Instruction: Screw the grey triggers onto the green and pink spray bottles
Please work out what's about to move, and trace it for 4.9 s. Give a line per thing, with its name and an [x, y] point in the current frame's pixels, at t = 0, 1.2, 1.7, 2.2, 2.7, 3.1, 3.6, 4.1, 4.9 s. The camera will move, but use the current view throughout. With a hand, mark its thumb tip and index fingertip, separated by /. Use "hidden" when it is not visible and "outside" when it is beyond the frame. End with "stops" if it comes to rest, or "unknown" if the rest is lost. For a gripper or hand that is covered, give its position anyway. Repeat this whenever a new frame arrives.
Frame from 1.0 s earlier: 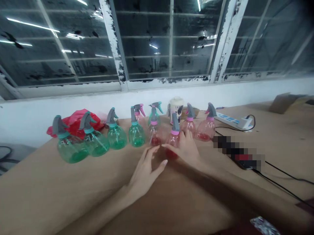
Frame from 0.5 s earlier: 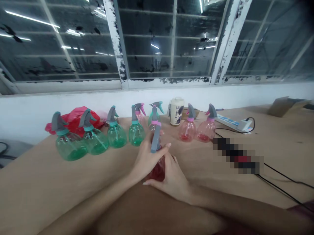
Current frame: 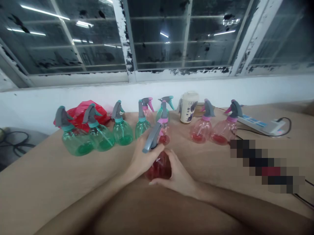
left hand: [159, 144]/[159, 141] [164, 143]/[165, 134] [166, 141]/[164, 140] [165, 142]/[163, 137] [168, 139]/[163, 141] [168, 142]/[165, 134] [167, 142]/[164, 143] [168, 141]/[165, 137] [166, 140]/[165, 138]

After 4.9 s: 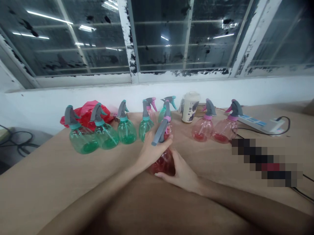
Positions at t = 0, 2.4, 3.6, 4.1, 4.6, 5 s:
pink spray bottle with grey trigger: [163, 157] [184, 126] stops
pink spray bottle with grey trigger: [204, 125] [206, 136] [164, 164] stops
left hand: [170, 136]/[169, 134] [181, 166]/[180, 156] [173, 146]/[170, 137] unknown
right hand: [159, 175]/[163, 148] [202, 128]/[210, 128] [156, 179]/[164, 150] [152, 185]/[162, 155] [153, 184]/[163, 151] [153, 185]/[162, 149]

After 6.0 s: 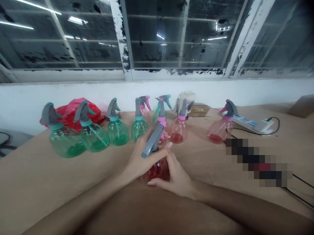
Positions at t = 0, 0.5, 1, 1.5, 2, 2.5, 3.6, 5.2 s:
pink spray bottle with grey trigger: [157, 166] [155, 166] [156, 166] [155, 166] [154, 166] [155, 167] [155, 166] [201, 131]
left hand: [170, 144]/[167, 136] [169, 141]/[167, 139] [167, 144]/[164, 144] [169, 141]/[165, 147] [168, 144]/[166, 141] [168, 142]/[166, 144] [169, 144]/[164, 147] [175, 173]/[173, 156]
right hand: [149, 185]/[155, 148] [150, 185]/[155, 152] [150, 185]/[156, 150] [149, 187]/[155, 152] [151, 184]/[156, 150] [150, 185]/[156, 150] [151, 184]/[157, 148] [195, 142]/[206, 125]

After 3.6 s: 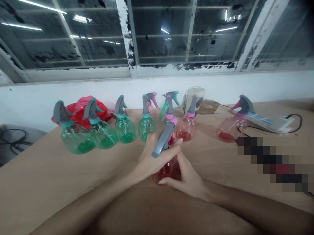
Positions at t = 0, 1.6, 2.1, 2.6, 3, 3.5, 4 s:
pink spray bottle with grey trigger: [166, 164] [212, 129] [208, 123] stops
pink spray bottle with grey trigger: [233, 124] [233, 124] [233, 124] [237, 133] [241, 140] [173, 193] [154, 172]
left hand: [180, 141]/[174, 145] [184, 171]/[182, 153] [182, 172]/[185, 158] [181, 169]/[183, 157] [183, 169]/[183, 158] [193, 162]/[178, 131] [168, 139]/[167, 135]
right hand: [160, 181]/[165, 145] [204, 139]/[216, 122] [210, 134]/[223, 120] unknown

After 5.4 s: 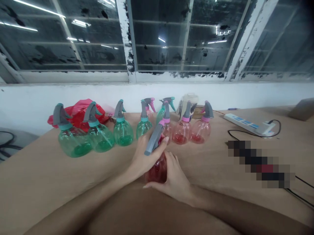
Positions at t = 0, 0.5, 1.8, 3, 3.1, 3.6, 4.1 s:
right hand: [145, 187]/[157, 151] [147, 185]/[157, 151] [147, 186]/[159, 152] [149, 181]/[159, 150] stops

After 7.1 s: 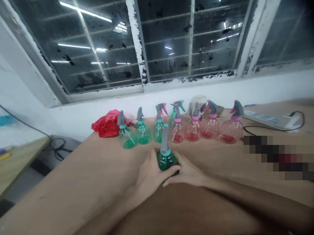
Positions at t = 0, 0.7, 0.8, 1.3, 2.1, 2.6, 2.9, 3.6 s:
green spray bottle with grey trigger: [167, 159] [181, 153] stops
left hand: [175, 167]/[163, 153] [191, 137]/[184, 132] [189, 138]/[183, 134] [185, 140]/[184, 137] [188, 139]/[185, 137] [188, 138]/[186, 132] [188, 139]/[186, 131] [187, 138]/[188, 135]
right hand: [164, 187]/[162, 155] [174, 177]/[177, 144] [174, 177]/[177, 145] [174, 178]/[176, 149] [174, 178]/[175, 149] [175, 177]/[178, 150] stops

